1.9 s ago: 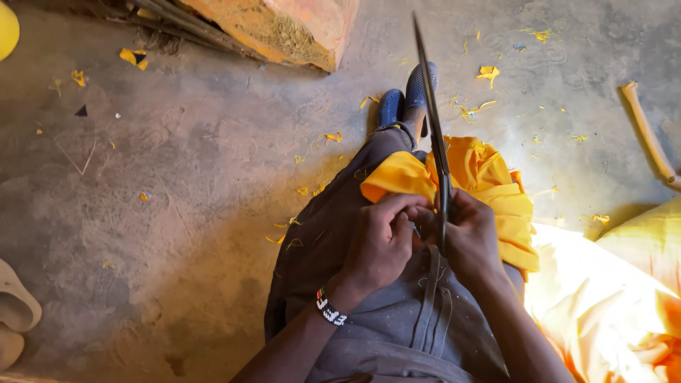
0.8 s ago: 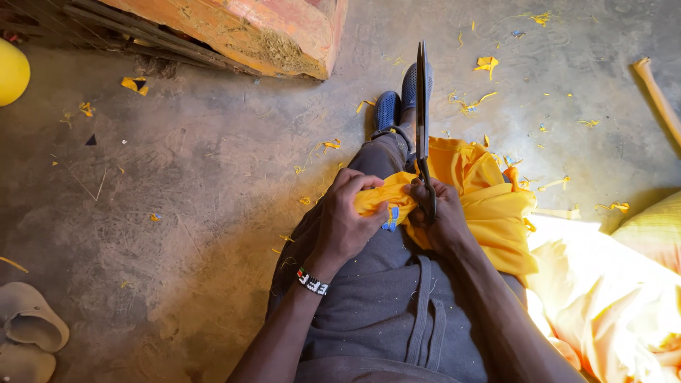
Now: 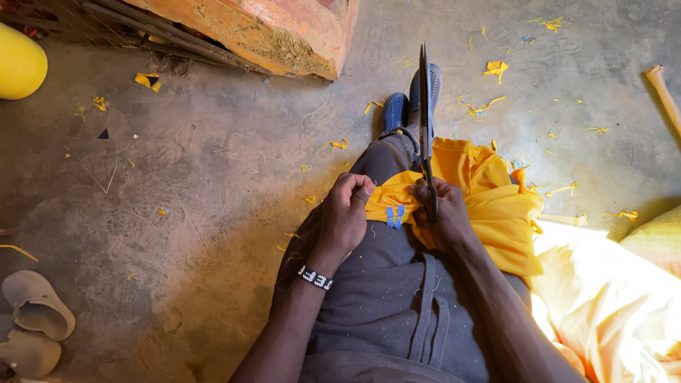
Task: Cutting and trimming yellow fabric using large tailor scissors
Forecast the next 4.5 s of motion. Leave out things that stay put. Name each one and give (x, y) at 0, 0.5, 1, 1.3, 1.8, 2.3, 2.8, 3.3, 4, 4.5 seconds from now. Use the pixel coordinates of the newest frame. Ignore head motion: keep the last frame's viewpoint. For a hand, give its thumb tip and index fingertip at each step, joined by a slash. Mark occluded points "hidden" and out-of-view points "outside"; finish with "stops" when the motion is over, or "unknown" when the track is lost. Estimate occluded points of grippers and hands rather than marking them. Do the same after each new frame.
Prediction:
large tailor scissors: (426, 144) (422, 145) (424, 145) (418, 154) (476, 218) (470, 213) (497, 235) (493, 240) (500, 227) (455, 163)
yellow shirt with blue trim: (470, 200) (468, 198) (471, 198) (460, 187) (461, 201) (463, 197) (464, 200) (466, 202) (461, 201) (440, 204)
left hand: (368, 184)/(374, 190) (378, 199)/(376, 180) (367, 184)/(373, 187) (364, 182)/(371, 185) (360, 188)/(364, 186) (342, 187)/(341, 177) (385, 192)/(391, 177) (388, 192)/(396, 177) (373, 181)/(375, 180) (278, 174)/(314, 200)
right hand: (411, 187)/(421, 195) (409, 185)/(419, 195) (408, 187)/(418, 195) (423, 210)/(443, 207) (518, 271)/(534, 260) (507, 257)/(528, 254) (522, 295)/(552, 291) (515, 301)/(546, 298) (529, 289)/(563, 290) (454, 227)/(472, 223)

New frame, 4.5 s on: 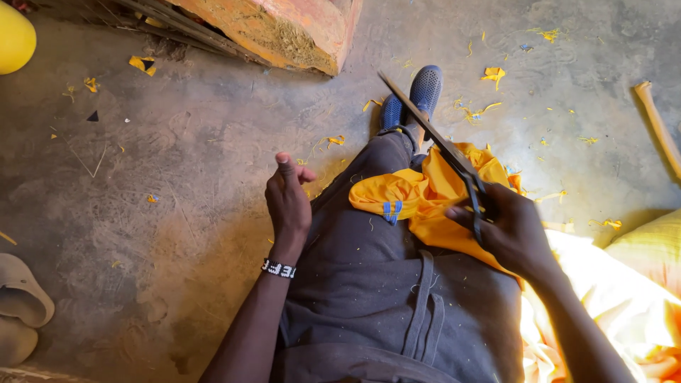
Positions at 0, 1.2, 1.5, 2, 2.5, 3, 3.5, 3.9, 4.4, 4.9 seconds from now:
large tailor scissors: (454, 157) (462, 184) (480, 220) (496, 238) (490, 240) (500, 238) (500, 246) (508, 243) (515, 247) (511, 248)
yellow shirt with blue trim: (438, 197) (442, 193) (450, 194) (465, 197) (471, 201) (479, 203) (481, 208) (483, 212) (483, 206) (487, 203)
left hand: (282, 159)/(316, 189) (398, 197)/(379, 149) (400, 209)/(367, 139) (419, 202)/(385, 128) (426, 202)/(429, 188) (451, 196)/(456, 180) (462, 218)/(467, 207) (470, 236)/(478, 211) (456, 205)/(448, 141) (467, 217)/(465, 150)
right hand: (451, 219)/(469, 217) (456, 249)/(468, 237) (491, 287)/(490, 266) (502, 309)/(516, 304) (497, 306)/(519, 306) (502, 305)/(512, 301) (496, 303)/(502, 304) (487, 289)/(511, 306) (503, 310)/(521, 311) (498, 314)/(528, 316)

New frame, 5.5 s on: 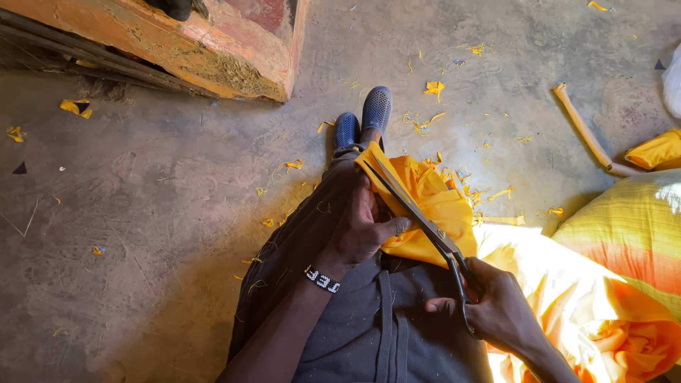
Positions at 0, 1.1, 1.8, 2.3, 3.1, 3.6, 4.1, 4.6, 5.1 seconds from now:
large tailor scissors: (437, 235) (437, 235) (442, 242) (445, 248) (443, 246) (442, 248) (446, 245) (442, 246) (454, 247)
left hand: (404, 225)/(395, 171) (400, 221)/(393, 169) (398, 224)/(393, 183) (393, 213)/(395, 184) (402, 225)/(397, 195) (396, 228)/(398, 199) (399, 220)/(396, 198) (393, 223)/(389, 185) (397, 218)/(400, 190)
right hand: (429, 309)/(463, 298) (432, 308)/(464, 302) (433, 313)/(475, 306) (444, 313)/(464, 312) (442, 316)/(473, 313) (431, 322)/(475, 306) (443, 312)/(462, 306) (432, 322)/(473, 305) (454, 316)/(475, 315)

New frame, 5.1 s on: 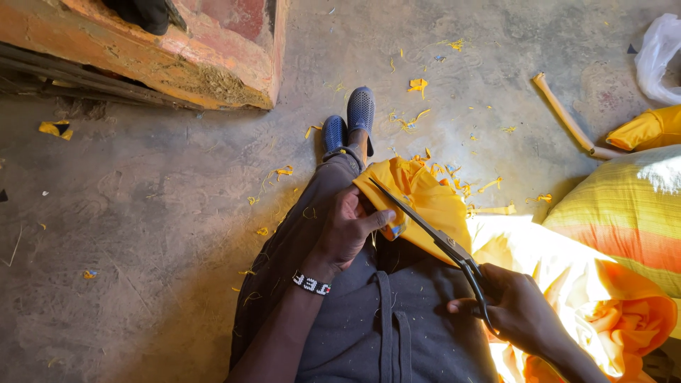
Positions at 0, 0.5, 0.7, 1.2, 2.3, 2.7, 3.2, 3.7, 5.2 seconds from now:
large tailor scissors: (446, 243) (450, 250) (449, 249) (440, 242) (430, 237) (430, 233) (451, 191) (489, 244) (416, 155)
yellow shirt with blue trim: (421, 204) (422, 201) (419, 200) (417, 200) (419, 201) (415, 196) (412, 203) (375, 240) (349, 238)
left hand: (388, 218)/(389, 190) (405, 234)/(394, 187) (394, 229)/(384, 185) (397, 233)/(388, 192) (396, 235)/(385, 194) (359, 213)/(357, 183) (344, 227)/(343, 183) (229, 221)/(225, 211) (221, 207)/(233, 208)
right hand: (452, 310)/(472, 308) (445, 325)/(486, 311) (445, 323)/(481, 305) (434, 316)/(475, 297) (433, 307)/(463, 295) (429, 301)/(454, 289) (474, 251)/(480, 235) (484, 313)/(491, 298) (402, 214)/(428, 208)

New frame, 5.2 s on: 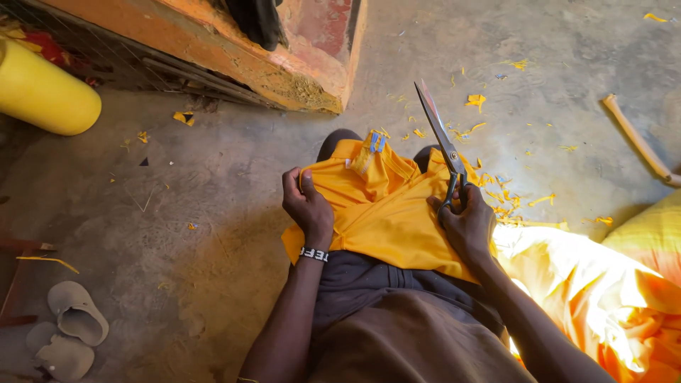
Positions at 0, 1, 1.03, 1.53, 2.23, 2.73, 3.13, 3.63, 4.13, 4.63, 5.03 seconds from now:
large tailor scissors: (451, 155) (481, 109) (483, 112) (543, 125) (571, 94) (420, 157) (428, 168) (455, 202) (466, 204) (449, 199) (437, 195)
yellow shirt with blue trim: (385, 211) (398, 197) (401, 197) (474, 199) (436, 193) (400, 208) (395, 211) (395, 207) stops
left hand: (299, 169)/(306, 173) (325, 159)/(329, 162) (330, 159)/(335, 162) (440, 174)/(450, 132) (390, 147)/(390, 158) (381, 193)/(390, 176) (377, 189)/(380, 188) (369, 189)/(374, 179) (379, 190)/(375, 193) (373, 179)/(371, 179) (379, 177)/(377, 175)
right hand: (432, 202)/(456, 201) (453, 160)/(472, 156) (452, 163)/(472, 161) (513, 187)/(518, 182) (551, 156)/(560, 140) (422, 199)/(431, 197) (435, 214)/(448, 209) (478, 243)/(504, 236) (489, 244)/(515, 238) (473, 236)/(495, 226) (461, 229)/(484, 220)

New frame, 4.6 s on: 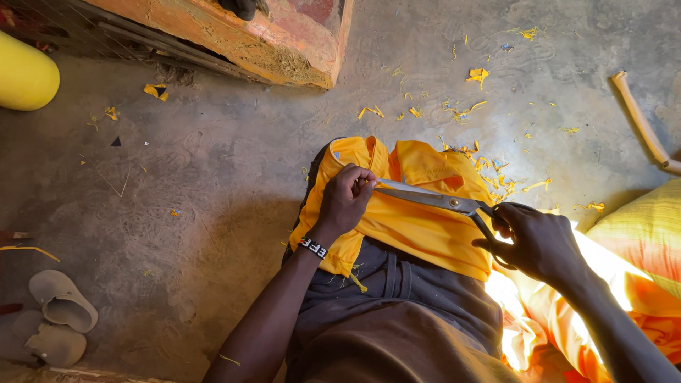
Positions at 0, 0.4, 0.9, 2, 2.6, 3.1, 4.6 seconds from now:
large tailor scissors: (454, 203) (442, 200) (454, 189) (452, 196) (421, 198) (418, 195) (430, 163)
yellow shirt with blue trim: (396, 213) (396, 213) (395, 206) (375, 227) (384, 225) (385, 225) (383, 208)
left hand: (374, 185)/(371, 184) (380, 184)/(377, 181) (335, 166)/(337, 163) (320, 182)/(327, 160) (332, 178)/(333, 173) (334, 172)/(336, 171) (299, 143)/(286, 131)
right hand: (480, 245)/(504, 234) (467, 238)/(492, 228) (469, 229)/(494, 232) (459, 239)/(477, 237) (442, 239)/(465, 230) (443, 237)/(460, 221) (428, 207)/(452, 209)

